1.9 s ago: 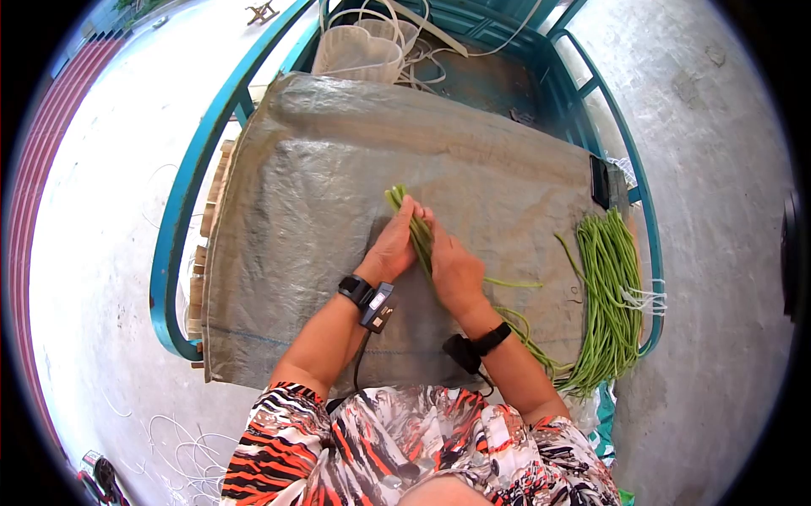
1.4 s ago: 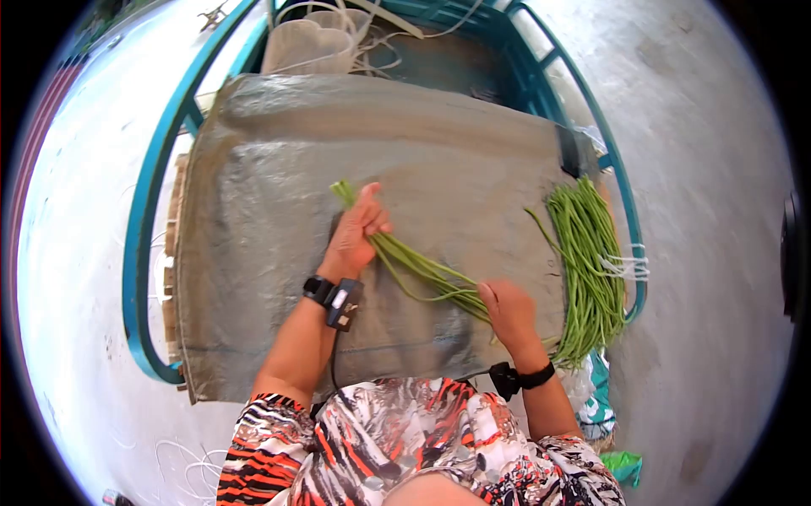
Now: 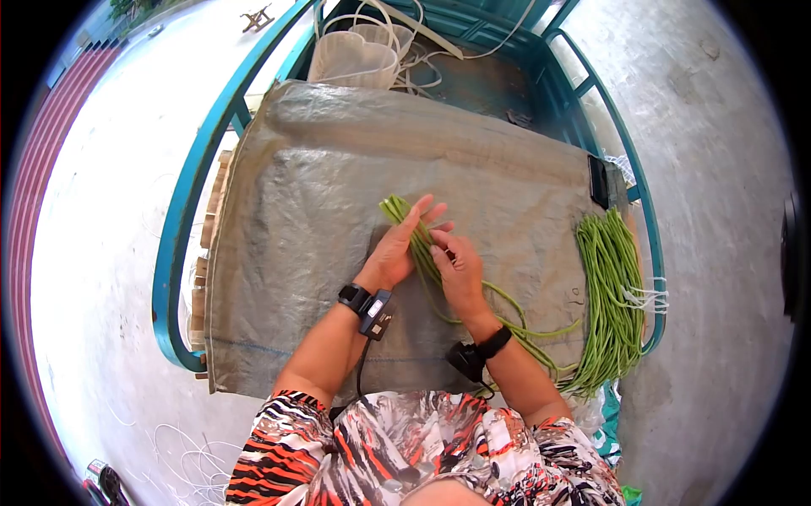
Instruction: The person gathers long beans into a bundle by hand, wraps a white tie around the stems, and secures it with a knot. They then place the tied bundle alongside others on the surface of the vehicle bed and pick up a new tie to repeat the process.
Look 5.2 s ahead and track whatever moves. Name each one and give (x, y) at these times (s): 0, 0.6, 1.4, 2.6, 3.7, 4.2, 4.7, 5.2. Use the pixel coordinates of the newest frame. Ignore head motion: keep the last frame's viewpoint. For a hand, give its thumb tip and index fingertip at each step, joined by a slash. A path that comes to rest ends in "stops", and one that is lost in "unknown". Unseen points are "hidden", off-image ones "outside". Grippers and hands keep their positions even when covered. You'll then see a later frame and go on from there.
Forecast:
bunch of long green beans: (433, 268) (437, 276) (454, 287) (443, 278) (435, 269) (430, 268) (430, 268) (448, 281)
left hand: (416, 207)/(430, 197) (411, 207)/(425, 218) (406, 205)/(418, 214) (409, 207)/(425, 210) (414, 206)/(430, 207) (405, 204)/(425, 211) (411, 207)/(420, 217) (412, 205)/(419, 216)
right hand: (436, 251)/(434, 236) (440, 261)/(441, 252) (593, 281)/(604, 271) (509, 263)/(511, 251) (440, 246)/(444, 230) (433, 250)/(435, 229) (431, 252)/(428, 232) (512, 314)/(514, 312)

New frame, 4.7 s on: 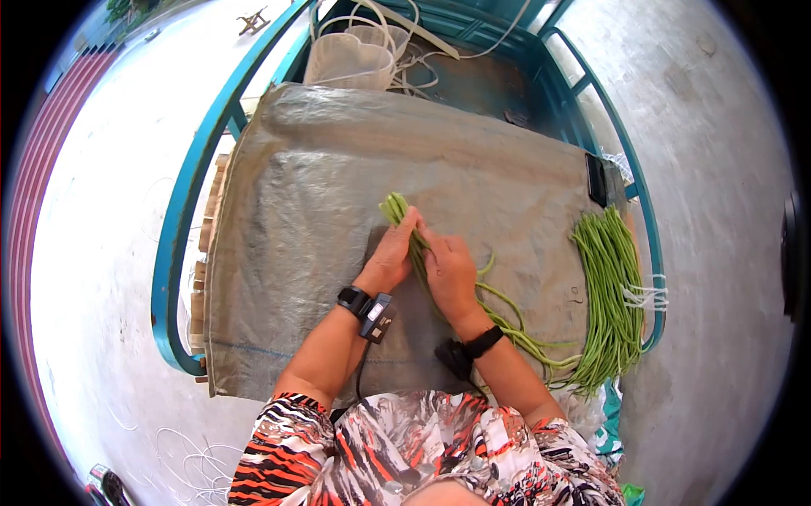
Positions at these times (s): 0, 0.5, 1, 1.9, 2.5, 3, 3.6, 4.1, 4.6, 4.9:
bunch of long green beans: (428, 269) (446, 282) (451, 287) (443, 280) (433, 273) (435, 270) (440, 267) (438, 268) (438, 271) (445, 277)
left hand: (408, 208)/(418, 218) (409, 206)/(417, 217) (408, 208)/(414, 221) (413, 211)/(419, 220) (414, 210)/(426, 211) (412, 212)/(422, 213) (414, 210)/(435, 212) (408, 207)/(430, 214) (416, 210)/(420, 217) (422, 214)/(415, 227)
right hand: (429, 253)/(426, 233) (511, 314)/(513, 312) (598, 277)/(611, 268) (560, 265)/(561, 256) (458, 260)/(455, 254) (451, 265)/(453, 258) (462, 260)/(464, 256) (453, 264)/(455, 259) (450, 266)/(452, 262) (459, 281)/(466, 275)

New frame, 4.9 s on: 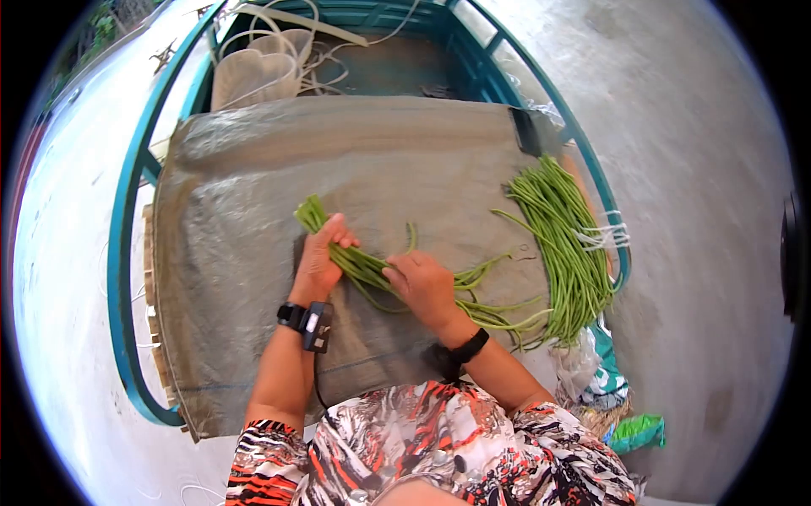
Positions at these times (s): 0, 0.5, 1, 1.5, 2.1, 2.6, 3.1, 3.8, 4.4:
bunch of long green beans: (374, 271) (388, 282) (377, 277) (365, 271) (363, 271) (387, 277) (384, 290) (380, 284) (373, 278)
left hand: (336, 213)/(333, 228) (329, 213)/(329, 223) (324, 214)/(332, 219) (326, 212)/(344, 209) (330, 215)/(345, 217) (321, 213)/(326, 221) (325, 215)/(334, 219) (327, 214)/(332, 218) (331, 216)/(345, 215)
right hand: (390, 271)/(394, 263) (537, 257)/(540, 243) (498, 235)/(502, 225) (354, 240)/(357, 220) (350, 249)/(345, 229) (486, 292)/(489, 292) (535, 240)/(546, 228) (518, 239)/(524, 232) (388, 251)/(391, 232)

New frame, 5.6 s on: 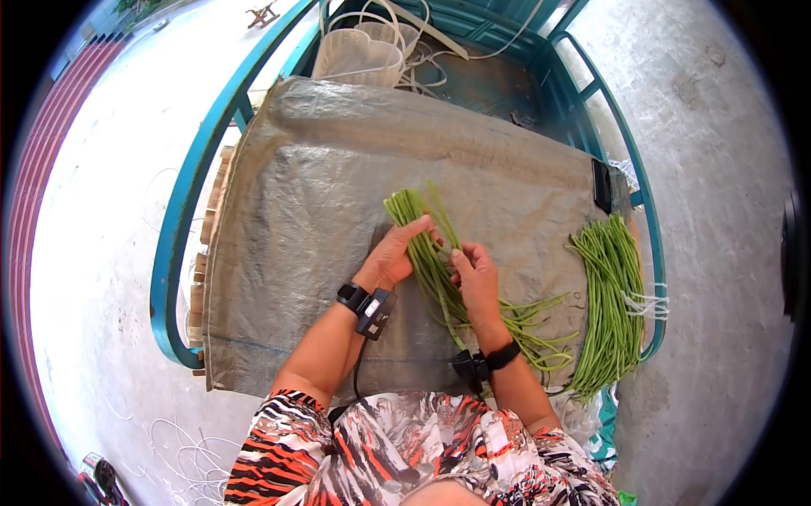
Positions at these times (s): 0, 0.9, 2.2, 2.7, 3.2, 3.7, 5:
bunch of long green beans: (441, 278) (442, 277) (439, 277) (452, 281) (457, 283) (449, 281) (442, 283)
right hand: (455, 252)/(454, 250) (446, 256)/(449, 252) (447, 254)/(444, 241) (553, 332)/(555, 335) (589, 274)/(596, 267) (567, 260)/(572, 260) (438, 253)/(443, 245)

